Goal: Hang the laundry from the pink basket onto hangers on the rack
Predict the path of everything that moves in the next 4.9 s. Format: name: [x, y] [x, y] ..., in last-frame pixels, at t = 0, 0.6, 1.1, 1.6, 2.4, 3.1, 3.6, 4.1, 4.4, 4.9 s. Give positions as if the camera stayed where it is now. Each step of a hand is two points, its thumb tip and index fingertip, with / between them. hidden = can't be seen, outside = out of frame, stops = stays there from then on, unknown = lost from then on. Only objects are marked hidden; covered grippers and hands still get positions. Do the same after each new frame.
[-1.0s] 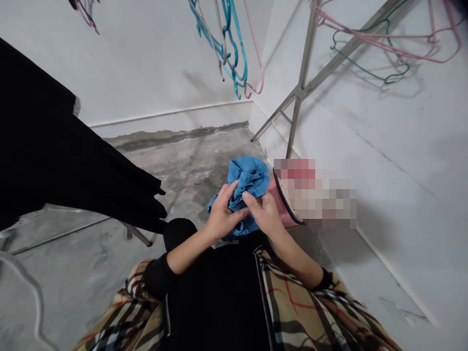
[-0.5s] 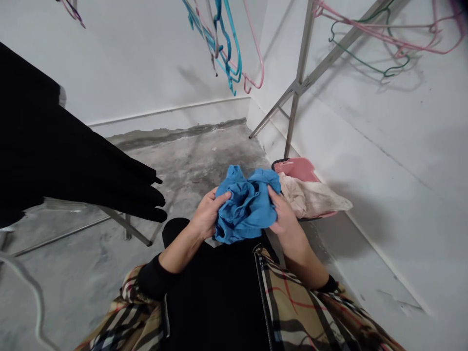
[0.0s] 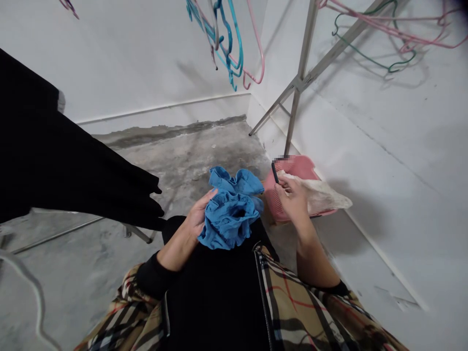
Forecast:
blue ruffled blouse: [230, 210] [246, 212] [261, 215] [259, 209] [216, 231] [200, 225] [224, 206] [243, 205] [238, 207] [209, 208]
pink hanger: [254, 44] [254, 44] [254, 44] [254, 44] [254, 44] [301, 5] [257, 184] [281, 151] [277, 170] [278, 199]
left hand: [220, 189]/[224, 196] [221, 198]/[228, 181] [229, 220]/[231, 206] [223, 192]/[224, 187] [213, 198]/[203, 206] [194, 186]/[195, 189] [225, 186]/[221, 191] [206, 185]/[207, 182] [216, 186]/[216, 185] [209, 176]/[209, 183]
right hand: [275, 187]/[274, 184] [268, 185]/[262, 186] unknown

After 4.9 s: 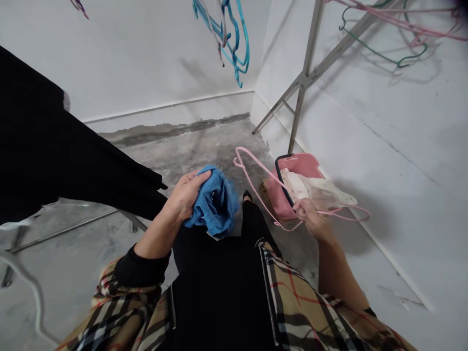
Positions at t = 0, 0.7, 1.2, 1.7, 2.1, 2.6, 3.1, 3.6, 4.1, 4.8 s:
blue ruffled blouse: [214, 203] [228, 195] [225, 209] [221, 206] [217, 201] [216, 200] [218, 202] [226, 200] [226, 199] [216, 195]
pink hanger: [282, 195] [265, 204] [259, 184] [244, 171] [213, 168] [205, 168] [204, 167] [208, 174] [220, 181] [204, 158]
left hand: [214, 172]/[214, 179] [242, 211]/[250, 205] [221, 185]/[229, 179] [200, 180]/[205, 172] [180, 182]/[182, 175] [172, 183]/[173, 175] [171, 181]/[171, 175] [177, 189]/[180, 183] [184, 193]/[185, 187] [170, 172]/[170, 168]
right hand: [301, 199]/[293, 211] [254, 195]/[253, 207] [275, 187]/[277, 185] [259, 190]/[258, 186] [272, 185]/[270, 180] [274, 184]/[271, 181] [277, 181]/[274, 178] [288, 172]/[288, 166] [293, 170]/[289, 162] [260, 171]/[265, 174]

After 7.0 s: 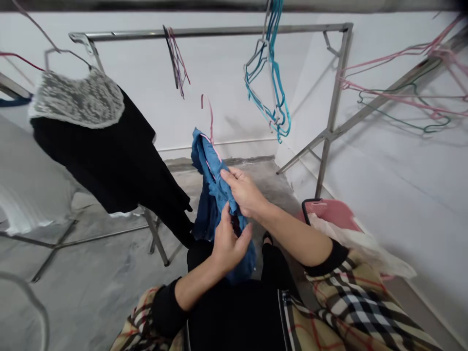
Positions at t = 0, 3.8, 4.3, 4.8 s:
blue ruffled blouse: [218, 200] [177, 189] stops
white knit top: hidden [261, 247] [269, 264] [278, 266]
left hand: [251, 225]/[231, 200] [257, 218]/[262, 223] [254, 222]/[264, 238] [261, 245]/[261, 229]

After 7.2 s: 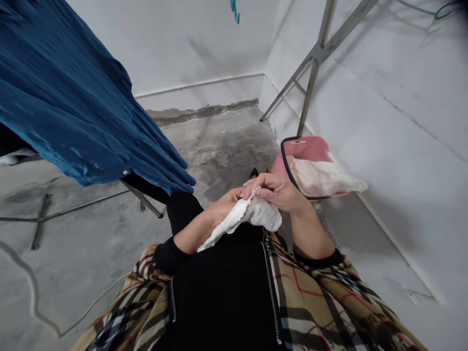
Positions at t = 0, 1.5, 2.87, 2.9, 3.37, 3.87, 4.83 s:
white knit top: [247, 214] [242, 203] [250, 176] [249, 174] [210, 187] [180, 202] [181, 186]
light grey hanger: hidden hidden hidden hidden hidden outside [235, 128]
right hand: [255, 193]/[250, 195] [246, 190]/[241, 183] [296, 144]/[300, 146] [296, 143]/[299, 145] [258, 136]/[264, 141] outside [264, 159]/[263, 154]

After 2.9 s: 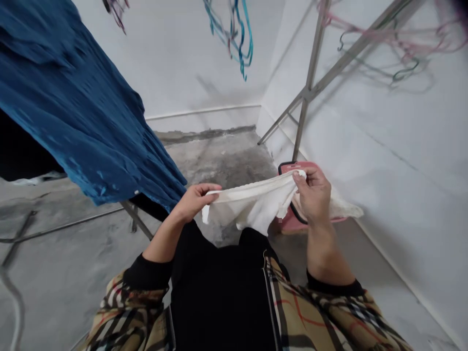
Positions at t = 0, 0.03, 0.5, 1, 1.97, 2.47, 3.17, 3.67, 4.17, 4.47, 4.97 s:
white knit top: [252, 203] [252, 201] [217, 214] [187, 229] [188, 211] [217, 209] [217, 205] [223, 206] [220, 206] [226, 201] [242, 205]
light grey hanger: hidden hidden outside outside [242, 161] [259, 224] [261, 217] [255, 212] [255, 212] [252, 206] [260, 191]
left hand: [221, 197]/[222, 191] [220, 194]/[220, 191] [198, 176]/[198, 175] [195, 189]/[197, 187] [187, 176]/[186, 179] [207, 175]/[200, 178] [212, 180]/[206, 181] [209, 178]/[204, 179] [208, 179]/[202, 180] [237, 211]/[238, 204] [224, 194]/[229, 190]
right hand: [294, 175]/[297, 177] [294, 174]/[297, 176] [261, 168]/[266, 172] [199, 2]/outside [267, 189]/[265, 183] [278, 220]/[266, 224] [272, 216]/[261, 223] [268, 218]/[258, 222] [269, 217]/[259, 222] [253, 202]/[245, 212] [268, 193]/[267, 195]

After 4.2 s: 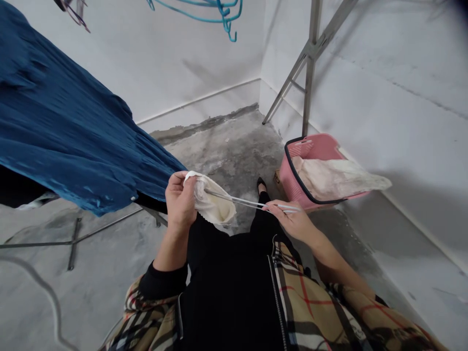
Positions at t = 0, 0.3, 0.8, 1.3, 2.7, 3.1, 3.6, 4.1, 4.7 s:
white knit top: [214, 202] [221, 195] [238, 198] [226, 209] [241, 200] [244, 195] [249, 194] [249, 185] [248, 196]
light grey hanger: [252, 204] [246, 199] [252, 182] [253, 180] [218, 173] [221, 172] [250, 145] [239, 135] [260, 168]
left hand: [195, 176]/[190, 177] [233, 204]/[233, 197] [216, 190]/[222, 184] [208, 193]/[214, 184] [190, 195]/[193, 191] [195, 190]/[200, 188] [170, 176]/[172, 175] [183, 170]/[175, 155] [188, 178]/[195, 172]
right hand: [269, 207]/[260, 212] [249, 193]/[244, 203] [264, 181]/[264, 183] [250, 202]/[251, 199] [290, 181]/[286, 173] [287, 178]/[286, 181] [323, 163]/[318, 164] [316, 160]/[305, 158] [319, 155]/[305, 159]

